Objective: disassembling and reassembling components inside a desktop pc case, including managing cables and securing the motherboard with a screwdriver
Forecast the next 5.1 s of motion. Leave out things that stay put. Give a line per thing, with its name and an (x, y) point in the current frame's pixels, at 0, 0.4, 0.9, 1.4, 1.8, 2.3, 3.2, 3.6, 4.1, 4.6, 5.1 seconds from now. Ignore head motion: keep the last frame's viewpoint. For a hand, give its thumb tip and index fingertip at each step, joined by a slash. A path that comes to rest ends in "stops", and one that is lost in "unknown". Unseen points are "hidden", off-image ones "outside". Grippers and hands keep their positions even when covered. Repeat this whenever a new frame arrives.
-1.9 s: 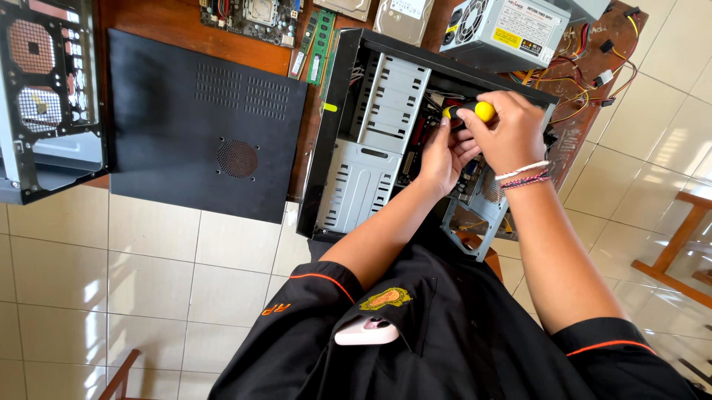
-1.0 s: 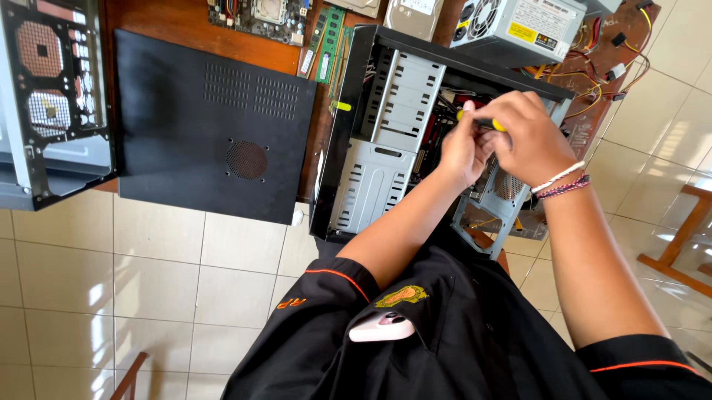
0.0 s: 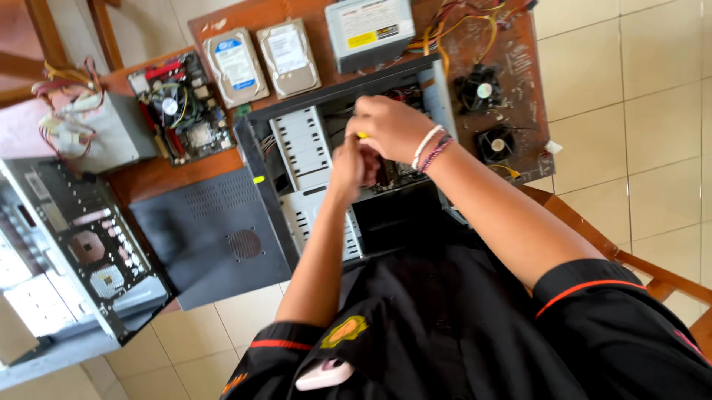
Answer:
yellow and black screwdriver: (363, 134) (354, 118) (352, 128) (354, 110) (355, 120) (356, 119) (354, 117) (352, 119) (351, 120) (358, 115) (355, 114)
left hand: (356, 131)/(377, 150) (364, 131)/(333, 95) (360, 130)/(351, 113) (356, 121)/(346, 115) (361, 128)/(351, 95) (363, 125)/(353, 95) (359, 124)/(343, 116) (352, 129)/(347, 121) (353, 129)/(345, 123) (358, 127)/(351, 96) (355, 127)/(347, 114)
right hand: (362, 142)/(358, 132) (369, 130)/(349, 113) (353, 140)/(354, 129) (350, 129)/(355, 108) (364, 128)/(358, 118) (363, 121)/(356, 117) (351, 132)/(358, 115) (351, 132)/(354, 110) (349, 132)/(353, 109) (357, 129)/(351, 111) (352, 127)/(345, 101)

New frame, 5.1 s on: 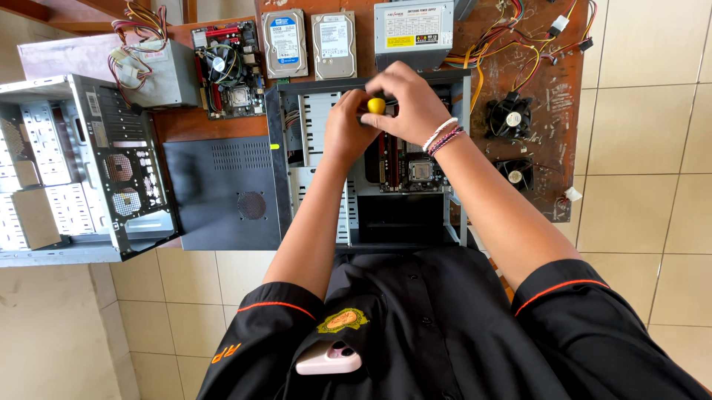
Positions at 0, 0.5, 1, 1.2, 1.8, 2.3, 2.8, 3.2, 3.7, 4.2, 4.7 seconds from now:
yellow and black screwdriver: (376, 106) (377, 109) (376, 103) (360, 105) (316, 136) (327, 151) (370, 165) (389, 163) (458, 154) (463, 191) (469, 185)
left hand: (376, 119)/(370, 105) (375, 121)/(364, 113) (377, 119)/(376, 104) (374, 119)/(360, 103) (308, 140)/(300, 129) (323, 155)/(319, 146) (364, 168)/(359, 159) (402, 173)/(388, 157) (449, 170)/(452, 153) (428, 182)/(444, 169) (457, 198)/(459, 184)
right hand: (367, 116)/(367, 90) (366, 120)/(373, 105) (374, 111)/(370, 93) (393, 91)/(388, 80) (394, 145)/(394, 137) (559, 131)/(565, 134) (536, 154)/(543, 149) (558, 152)/(563, 145) (446, 165)/(453, 142) (459, 196)/(470, 185) (459, 189)/(472, 184)

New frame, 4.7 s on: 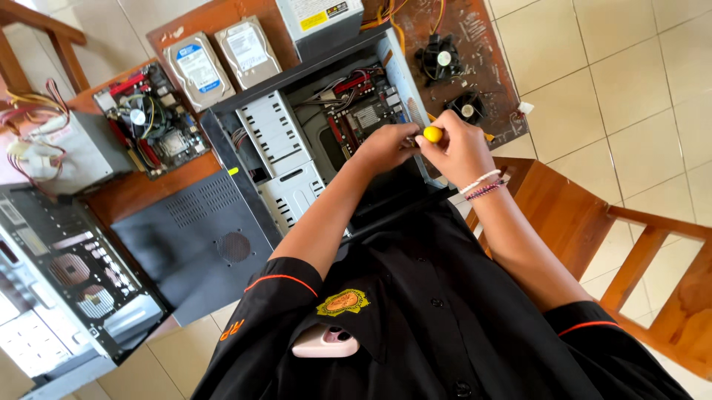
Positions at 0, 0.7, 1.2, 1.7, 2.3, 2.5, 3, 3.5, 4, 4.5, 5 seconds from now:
left hand: (423, 153)/(420, 139) (415, 151)/(418, 138) (416, 151)/(419, 140) (416, 153)/(419, 140) (417, 150)/(429, 137) (422, 150)/(436, 134) (420, 154)/(411, 140) (419, 153)/(414, 140) (413, 148)/(412, 137) (417, 148)/(409, 136) (420, 147)/(415, 137)

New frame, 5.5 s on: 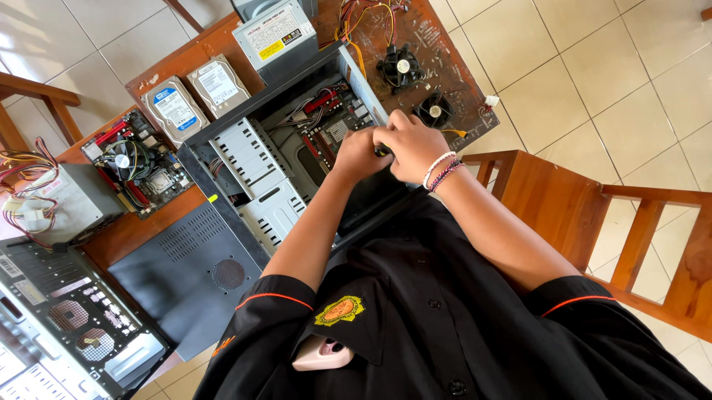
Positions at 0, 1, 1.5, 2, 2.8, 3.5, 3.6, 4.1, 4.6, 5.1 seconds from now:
yellow and black screwdriver: (382, 148) (383, 145) (380, 152) (388, 144) (415, 132) (567, 142) (562, 160) (575, 190) (534, 114) (391, 79)
left hand: (393, 157)/(383, 146) (390, 158)/(382, 152) (386, 160)/(380, 153) (387, 161)/(387, 147) (375, 161)/(378, 152) (439, 88)/(447, 83) (438, 90)/(447, 82) (438, 84)/(446, 78) (352, 68)/(370, 62) (348, 152)/(307, 155)
right hand: (391, 159)/(384, 142) (384, 157)/(381, 137) (390, 158)/(383, 144) (389, 151)/(395, 139) (424, 131)/(428, 127) (595, 145)/(589, 144) (588, 167)/(584, 165) (597, 198)/(596, 199) (570, 109)/(557, 110) (393, 81)/(397, 67)

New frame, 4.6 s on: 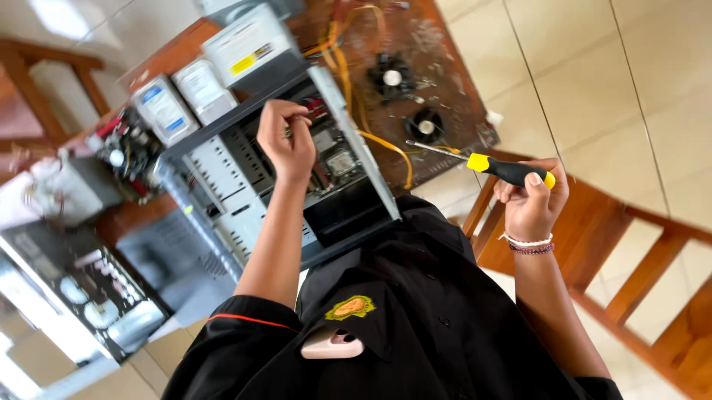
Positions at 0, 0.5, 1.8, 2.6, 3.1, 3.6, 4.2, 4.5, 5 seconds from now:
yellow and black screwdriver: (496, 168) (331, 131) (317, 104) stops
left hand: (294, 114)/(309, 112) (320, 168)/(282, 167) (323, 125)/(322, 103) (325, 114)/(325, 110) (327, 111)/(325, 106) (325, 113)/(325, 107) (325, 118)/(327, 114) (322, 117)/(328, 111) (322, 117)/(324, 105)
right hand: (532, 171)/(522, 165) (331, 135)/(337, 118) (303, 116)/(314, 108) (294, 107)/(303, 101) (296, 109)/(305, 101) (297, 107)/(305, 101) (298, 107)/(315, 98) (299, 107)/(316, 98) (304, 112)/(319, 95)

